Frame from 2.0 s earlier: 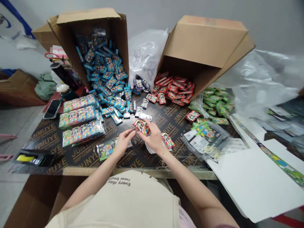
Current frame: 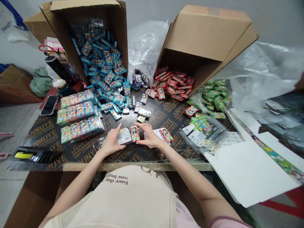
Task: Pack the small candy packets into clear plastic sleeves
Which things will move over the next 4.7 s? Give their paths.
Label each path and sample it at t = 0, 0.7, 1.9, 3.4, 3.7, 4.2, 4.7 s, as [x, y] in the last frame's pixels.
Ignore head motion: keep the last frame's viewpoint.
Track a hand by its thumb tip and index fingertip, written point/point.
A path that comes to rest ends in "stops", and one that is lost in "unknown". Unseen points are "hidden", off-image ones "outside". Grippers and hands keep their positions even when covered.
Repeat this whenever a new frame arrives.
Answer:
clear plastic sleeve with printed label: [116, 139] [118, 136] [117, 142] [117, 138] [120, 138] [131, 143] [132, 146]
green candy packet: [141, 119] [141, 119] [129, 129] [137, 131] [136, 133] [128, 130] hidden
left hand: [124, 145]/[121, 123] [126, 142]/[118, 120] [128, 126]/[127, 127] [124, 145]/[119, 121] [126, 146]/[120, 120] [122, 129]/[127, 131] [126, 128]/[126, 128]
right hand: [135, 143]/[133, 124] [136, 136]/[135, 121] [133, 140]/[136, 120] [137, 141]/[136, 112] [134, 145]/[131, 116] [132, 124]/[136, 119] [137, 127]/[136, 126]

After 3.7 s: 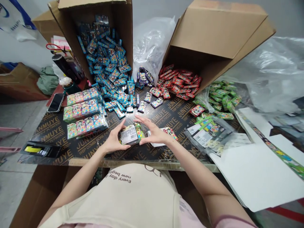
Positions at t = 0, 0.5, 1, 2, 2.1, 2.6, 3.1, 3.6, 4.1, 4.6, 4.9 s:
clear plastic sleeve with printed label: [124, 136] [135, 141] [136, 144] [140, 145] [139, 144] [139, 143] [139, 146] [139, 146] [126, 136] [121, 140] [120, 139]
green candy packet: [140, 132] [133, 128] hidden hidden hidden hidden hidden hidden hidden hidden hidden
left hand: [130, 144]/[125, 118] [127, 126]/[131, 129] [131, 126]/[131, 126] [138, 131]/[142, 130] [139, 131]/[140, 130] [137, 129]/[139, 130] [136, 131]/[138, 130] [140, 131]/[135, 133] [128, 142]/[138, 133] [128, 154]/[136, 146] [125, 155]/[132, 148]
right hand: [139, 143]/[136, 115] [137, 122]/[140, 117] [141, 125]/[141, 124] [155, 131]/[153, 128] [154, 131]/[153, 130] [156, 132]/[156, 134] [138, 126]/[142, 127] [135, 129]/[139, 127] [154, 131]/[153, 128] [155, 132]/[153, 131] [154, 133]/[152, 134]

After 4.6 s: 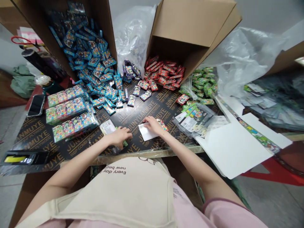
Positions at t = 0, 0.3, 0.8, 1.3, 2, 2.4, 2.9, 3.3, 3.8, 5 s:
clear plastic sleeve with printed label: [114, 135] [113, 134] [130, 136] [129, 137] [130, 138] [128, 134] [77, 124] stops
clear plastic sleeve with printed label: hidden hidden hidden hidden [194, 117] [194, 117] [194, 117] [194, 117] [194, 117] [126, 134]
left hand: [122, 147]/[129, 139] [119, 149]/[126, 141] [127, 125]/[129, 120] [127, 126]/[128, 126] [128, 126]/[123, 127] [123, 135]/[122, 129] [96, 127]/[83, 115] [124, 142]/[119, 128] [126, 146]/[122, 130] [125, 125]/[136, 125]
right hand: [146, 123]/[144, 123] [145, 124]/[144, 125] [147, 121]/[146, 122] [132, 119]/[130, 114] [126, 124]/[129, 123] [132, 115]/[134, 111] [134, 122]/[134, 121] [156, 119]/[155, 117] [184, 117]/[199, 114] [130, 117]/[135, 111]

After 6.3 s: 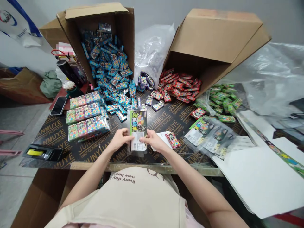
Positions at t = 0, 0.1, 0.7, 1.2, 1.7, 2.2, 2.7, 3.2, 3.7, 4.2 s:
clear plastic sleeve with printed label: [138, 130] [137, 132] [140, 146] [139, 147] [140, 149] [121, 142] [118, 148] [116, 148] [117, 141] [118, 142]
blue candy packet: hidden hidden hidden hidden [132, 112] [130, 117] [127, 134] [140, 133] [138, 144] [139, 140]
left hand: [135, 135]/[133, 135] [137, 140]/[136, 138] [134, 130]/[135, 127] [136, 134]/[134, 131] [137, 142]/[139, 142] [102, 138]/[100, 134] [122, 134]/[121, 128] [130, 157]/[132, 135] [127, 149]/[128, 127] [131, 149]/[126, 125]
right hand: [137, 141]/[136, 134] [140, 135]/[140, 127] [146, 127]/[143, 130] [143, 132]/[142, 132] [148, 142]/[145, 139] [123, 120]/[126, 114] [134, 133]/[127, 124] [141, 141]/[140, 125] [142, 151]/[135, 135] [142, 148]/[135, 132]

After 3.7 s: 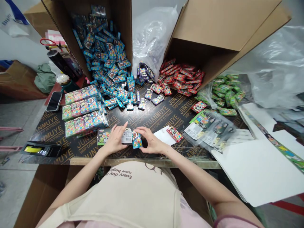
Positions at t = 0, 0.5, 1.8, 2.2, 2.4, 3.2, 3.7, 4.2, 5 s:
clear plastic sleeve with printed label: [115, 137] [117, 138] [120, 133] [124, 135] [123, 131] [123, 135] [117, 137] [117, 137] [123, 134]
purple candy packet: [149, 94] [149, 94] [140, 129] [142, 131] [139, 126] hidden hidden hidden hidden
red candy packet: [156, 88] [156, 88] [156, 88] [156, 88] [156, 88] [148, 101] [134, 126] [136, 129] [142, 131]
left hand: [126, 144]/[127, 122] [130, 144]/[125, 121] [131, 140]/[125, 118] [133, 142]/[125, 119] [132, 139]/[123, 117] [133, 142]/[131, 124] [134, 123]/[135, 127] [136, 127]/[138, 126] [131, 143]/[128, 119]
right hand: [142, 147]/[134, 130] [141, 144]/[134, 128] [141, 137]/[134, 122] [143, 139]/[135, 125] [139, 136]/[136, 118] [148, 105]/[149, 99] [137, 137]/[136, 118] [136, 142]/[137, 116] [142, 139]/[140, 123]

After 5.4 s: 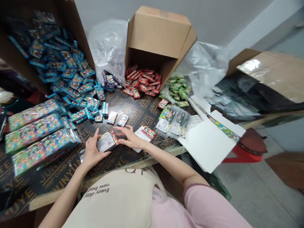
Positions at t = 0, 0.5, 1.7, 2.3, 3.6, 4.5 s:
clear plastic sleeve with printed label: [100, 146] [101, 151] [101, 152] [96, 155] [100, 150] [109, 148]
red candy packet: [114, 136] [119, 140] [120, 140] hidden hidden hidden
green candy packet: hidden hidden [164, 93] [113, 135] [122, 135] [110, 129]
green candy packet: hidden hidden [169, 95] [129, 124] stops
left hand: [109, 149]/[98, 128] [112, 151]/[109, 137] [111, 150]/[109, 138] [113, 133]/[114, 134] [109, 155]/[105, 134] [108, 141]/[100, 130]
right hand: [117, 140]/[115, 126] [170, 94]/[176, 90] [168, 94]/[169, 92] [121, 145]/[114, 135] [123, 142]/[119, 128] [117, 129]/[118, 118]

